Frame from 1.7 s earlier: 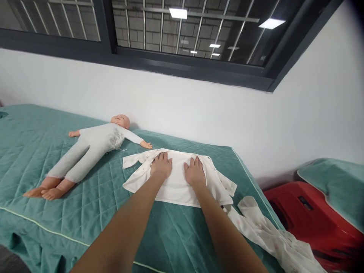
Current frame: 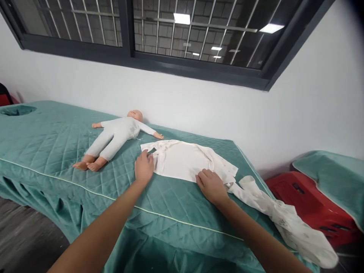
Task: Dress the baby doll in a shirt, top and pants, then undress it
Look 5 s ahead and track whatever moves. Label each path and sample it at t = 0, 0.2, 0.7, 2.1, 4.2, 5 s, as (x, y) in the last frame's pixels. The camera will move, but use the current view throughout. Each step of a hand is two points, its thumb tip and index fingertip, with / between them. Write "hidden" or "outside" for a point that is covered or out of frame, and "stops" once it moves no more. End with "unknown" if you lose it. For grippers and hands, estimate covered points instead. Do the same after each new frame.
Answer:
baby doll with white cloth body: (119, 130) (119, 130) (119, 130) (119, 130) (153, 131) (190, 155)
white printed baby shirt: (182, 161) (177, 158) (176, 160) (186, 158) (183, 156) (212, 170)
left hand: (153, 155)/(150, 149) (156, 151)/(153, 144) (147, 143)/(145, 137) (152, 158)/(156, 152) (146, 125)/(150, 131) (173, 148)/(173, 146)
right hand: (197, 175)/(199, 179) (185, 162)/(184, 159) (181, 148)/(187, 144) (170, 141)/(173, 139) (164, 113)/(166, 114) (191, 132)/(189, 126)

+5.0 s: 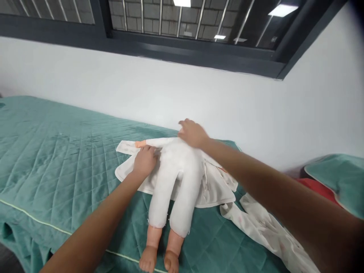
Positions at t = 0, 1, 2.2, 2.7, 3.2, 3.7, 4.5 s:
baby doll with white cloth body: (180, 161) (182, 169) (184, 164) (181, 162) (171, 159) (178, 154) (174, 158)
white printed baby shirt: (205, 182) hidden (154, 170) (152, 171) (198, 185) (163, 153) (201, 182)
right hand: (179, 133)/(178, 125) (151, 147)/(154, 144) (208, 156)/(216, 152) (203, 154)/(207, 149) (188, 150)/(194, 144) (189, 153)/(195, 146) (228, 154)/(225, 160)

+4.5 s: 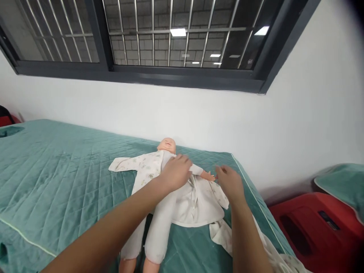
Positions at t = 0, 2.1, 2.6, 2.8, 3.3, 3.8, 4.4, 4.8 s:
baby doll with white cloth body: (161, 173) (160, 184) (156, 188) stops
white printed baby shirt: (191, 197) (180, 180) (164, 176) (167, 171) (155, 176) (157, 176) (157, 179) (149, 177)
left hand: (189, 171)/(188, 168) (181, 163)/(181, 163) (174, 160)/(180, 157) (165, 151)/(171, 151) (133, 180)/(137, 175) (131, 205)/(134, 192) (121, 204)/(123, 204) (120, 204)/(123, 204)
right hand: (216, 167)/(214, 173) (181, 176)/(178, 160) (168, 181)/(165, 171) (169, 180)/(167, 175) (162, 187)/(163, 168) (176, 213)/(178, 195) (180, 211)/(183, 198) (156, 193)/(155, 177)

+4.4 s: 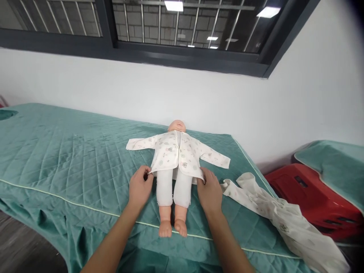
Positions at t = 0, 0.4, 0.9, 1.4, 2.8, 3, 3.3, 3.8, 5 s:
baby doll with white cloth body: (176, 162) (176, 162) (176, 162) (176, 162) (181, 150) (182, 148) stops
white printed baby shirt: (178, 153) (174, 150) (176, 152) (175, 152) (182, 143) (182, 143) (182, 143) (182, 143) (205, 152)
left hand: (150, 173)/(152, 173) (149, 173)/(152, 173) (150, 174)/(152, 174) (149, 173)/(152, 173) (170, 136)/(174, 136) (165, 134)/(170, 135) (149, 130)/(153, 130) (146, 130)/(142, 127) unknown
right hand: (200, 176)/(200, 167) (184, 160)/(180, 150) (185, 144)/(184, 142) unknown

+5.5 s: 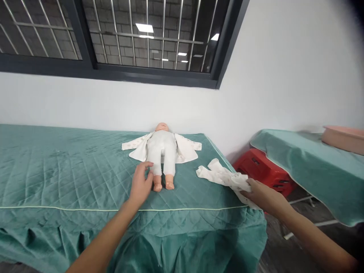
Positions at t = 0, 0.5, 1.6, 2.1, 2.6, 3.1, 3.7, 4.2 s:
white printed baby pants: (230, 180) (201, 166) (158, 173) (171, 175) (167, 183) (161, 177) (159, 180) (162, 182)
left hand: (152, 172)/(154, 164) (197, 173)/(199, 160) (138, 116)/(138, 127) (160, 130)/(166, 129) (166, 159)/(173, 150) (160, 162)/(168, 156) (158, 172)/(169, 166) (164, 163)/(170, 158)
right hand: (242, 190)/(245, 185) (204, 150)/(201, 150) (157, 141)/(169, 149) (167, 137)/(168, 147) (172, 137)/(163, 146) (166, 132)/(157, 139) (166, 144)/(157, 147) (169, 152)/(163, 152)

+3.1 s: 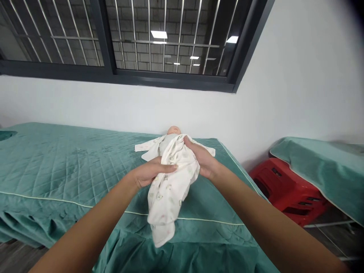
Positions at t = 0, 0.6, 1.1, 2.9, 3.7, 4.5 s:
baby doll with white cloth body: (169, 140) (169, 140) (169, 140) (176, 149) (175, 148) (175, 146)
white printed baby pants: (172, 182) (171, 184) (178, 184) (170, 202) (171, 192) (169, 177)
left hand: (177, 169)/(183, 162) (176, 180)/(185, 173) (180, 170)/(185, 165) (187, 188)/(189, 186) (179, 171)/(180, 169) (171, 162)/(172, 158)
right hand: (183, 137)/(173, 144) (183, 151)/(172, 152) (187, 159)/(178, 158) (187, 186)/(186, 180) (190, 176)/(189, 172) (191, 164)/(189, 160)

